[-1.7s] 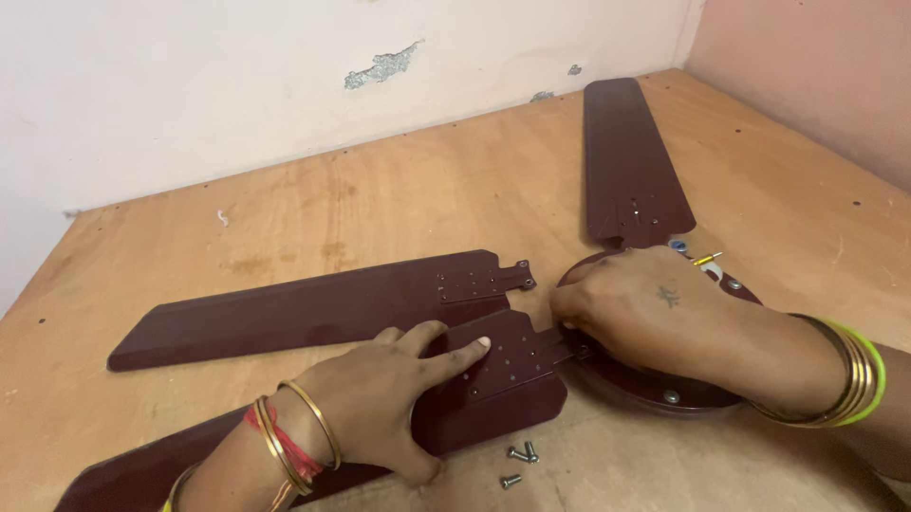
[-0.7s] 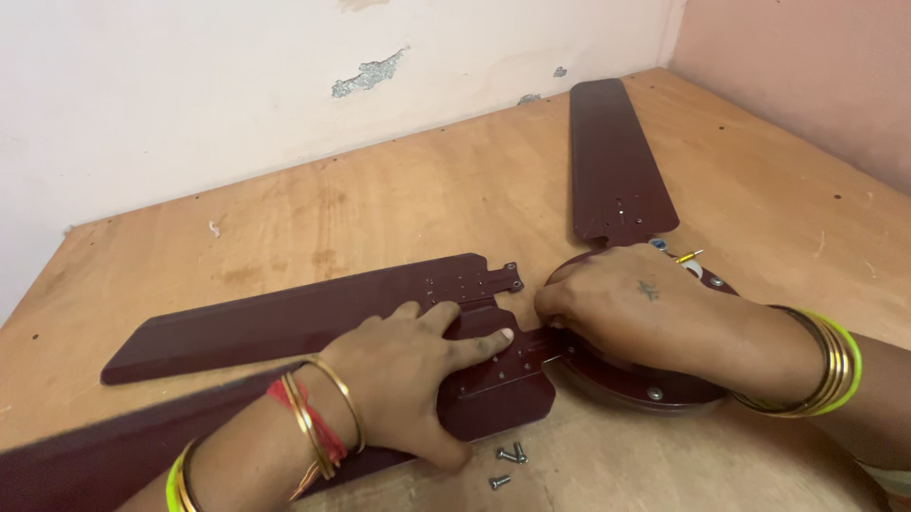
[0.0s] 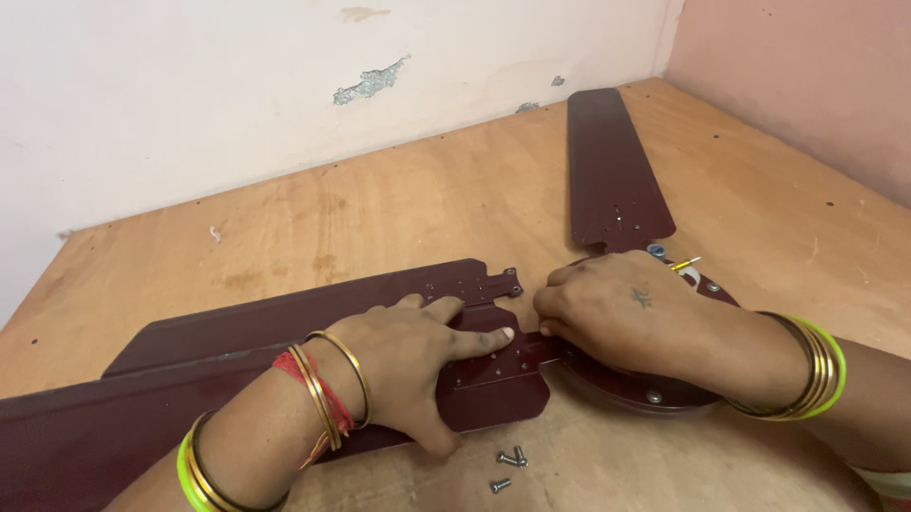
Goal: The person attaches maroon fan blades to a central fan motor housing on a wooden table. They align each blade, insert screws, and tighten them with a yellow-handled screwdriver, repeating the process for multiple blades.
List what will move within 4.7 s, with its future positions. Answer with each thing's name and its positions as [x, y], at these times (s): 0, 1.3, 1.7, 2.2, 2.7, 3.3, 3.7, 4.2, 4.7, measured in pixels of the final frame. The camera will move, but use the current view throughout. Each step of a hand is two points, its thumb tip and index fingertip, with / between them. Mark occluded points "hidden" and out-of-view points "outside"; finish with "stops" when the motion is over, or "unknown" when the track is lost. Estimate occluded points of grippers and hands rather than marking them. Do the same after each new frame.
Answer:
yellow-handled screwdriver: [676, 267] [686, 261] [685, 263] [687, 262] [687, 262] [684, 263] [691, 255] [585, 258] [559, 263]
maroon fan blade: [249, 420] [244, 417] [243, 416] [241, 419] [242, 419] [245, 417] [268, 415] stops
right hand: [550, 326]/[552, 323] [558, 323]/[544, 323] [544, 318]/[574, 309] [547, 316]/[569, 312] [542, 321]/[561, 312] [564, 324]/[544, 322] [579, 329]/[557, 321] [570, 298]/[520, 248] [559, 243]/[540, 214]

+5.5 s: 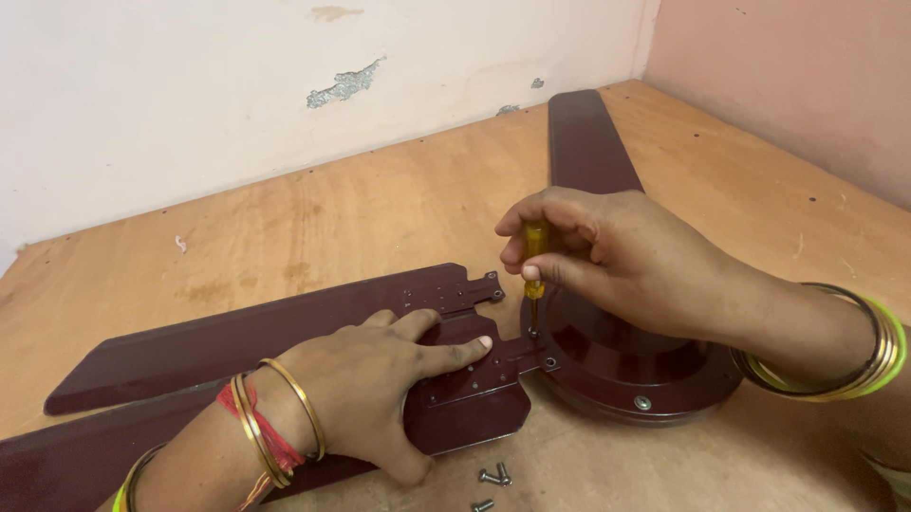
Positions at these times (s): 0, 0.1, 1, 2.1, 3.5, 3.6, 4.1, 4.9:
yellow-handled screwdriver: [534, 280] [532, 281] [539, 287] [530, 286] [514, 290] [516, 286] [513, 285] [528, 273]
maroon fan blade: [235, 441] [234, 441] [232, 445] [231, 445] [230, 453] stops
right hand: [530, 266]/[504, 229] [529, 270]/[499, 230] [541, 266]/[493, 229] [524, 269]/[491, 234] [527, 284]/[469, 245] [521, 280]/[475, 242] [517, 276]/[478, 237] [513, 272]/[501, 249]

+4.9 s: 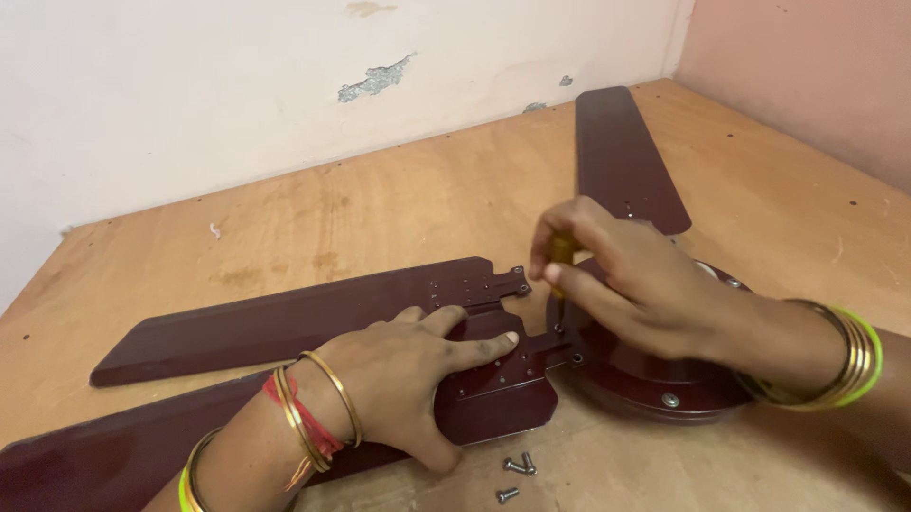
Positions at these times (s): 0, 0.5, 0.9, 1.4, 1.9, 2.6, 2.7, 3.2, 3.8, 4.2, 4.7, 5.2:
yellow-handled screwdriver: [561, 270] [638, 355] [645, 393] hidden hidden hidden hidden hidden hidden hidden [602, 339] [726, 289]
small silver screw: [528, 462] hidden hidden hidden hidden [577, 350] [575, 349] [573, 349] [575, 353] hidden hidden hidden
right hand: [546, 268]/[534, 245] [564, 471]/[537, 447] [554, 492]/[529, 465] [582, 475]/[584, 452] [590, 325]/[588, 319] [588, 345]/[581, 341] [590, 345]/[583, 341] [584, 346]/[566, 344] [575, 360]/[567, 352] [554, 367]/[562, 353] [573, 369]/[566, 357] [563, 367]/[574, 347]

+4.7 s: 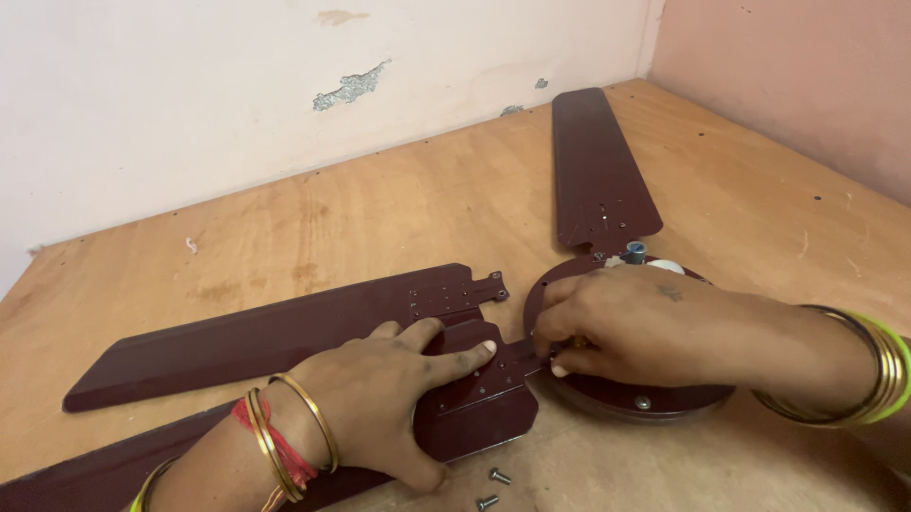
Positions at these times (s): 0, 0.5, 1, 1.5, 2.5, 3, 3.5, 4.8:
yellow-handled screwdriver: [579, 341] [696, 287] hidden hidden hidden [569, 337] [567, 340] hidden
right hand: [552, 373]/[545, 361] [542, 371]/[554, 350] [545, 381]/[542, 372] [537, 374]/[531, 352] [550, 372]/[554, 361] [542, 378]/[534, 364] [540, 378]/[539, 361] [528, 363]/[563, 335]

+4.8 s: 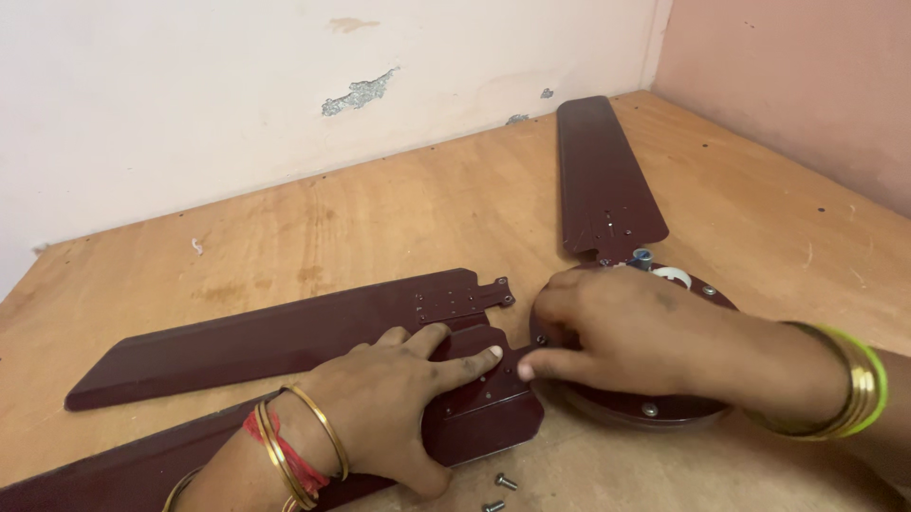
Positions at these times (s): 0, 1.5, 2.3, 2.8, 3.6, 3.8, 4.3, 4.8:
right hand: [537, 372]/[572, 345] [563, 313]/[529, 293] [553, 318]/[525, 270] [561, 307]/[541, 265] [561, 303]/[511, 269] [552, 305]/[543, 274] [551, 297]/[502, 252] [541, 288]/[540, 245]

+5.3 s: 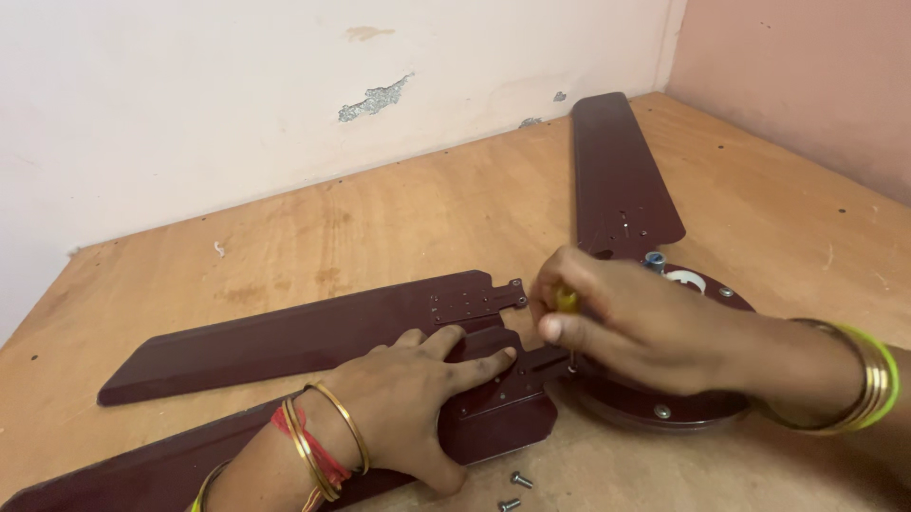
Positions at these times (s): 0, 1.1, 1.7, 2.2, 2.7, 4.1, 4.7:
yellow-handled screwdriver: [567, 306] [666, 275] [666, 283] [660, 283] [655, 297] [633, 321] [618, 340]
maroon fan blade: [270, 462] [280, 411] [304, 361] [308, 362] [305, 363] [315, 344] [320, 329]
maroon fan motor housing with one blade attached: [656, 346] [641, 349] [634, 355] [640, 360] [631, 374] [593, 408] [581, 419]
small silver screw: [572, 370] [550, 363] [550, 363] hidden hidden hidden hidden
left hand: [444, 489]/[501, 354] [435, 453]/[492, 338] [408, 408]/[459, 333] [578, 476]/[544, 320] [608, 482]/[528, 327] [525, 484]/[500, 342] [508, 479]/[496, 345]
right hand: [553, 325]/[555, 308] [652, 293]/[632, 277] [652, 300]/[638, 284] [630, 301]/[618, 278] [625, 315]/[621, 290] [602, 333]/[603, 319] [601, 353]/[605, 337]

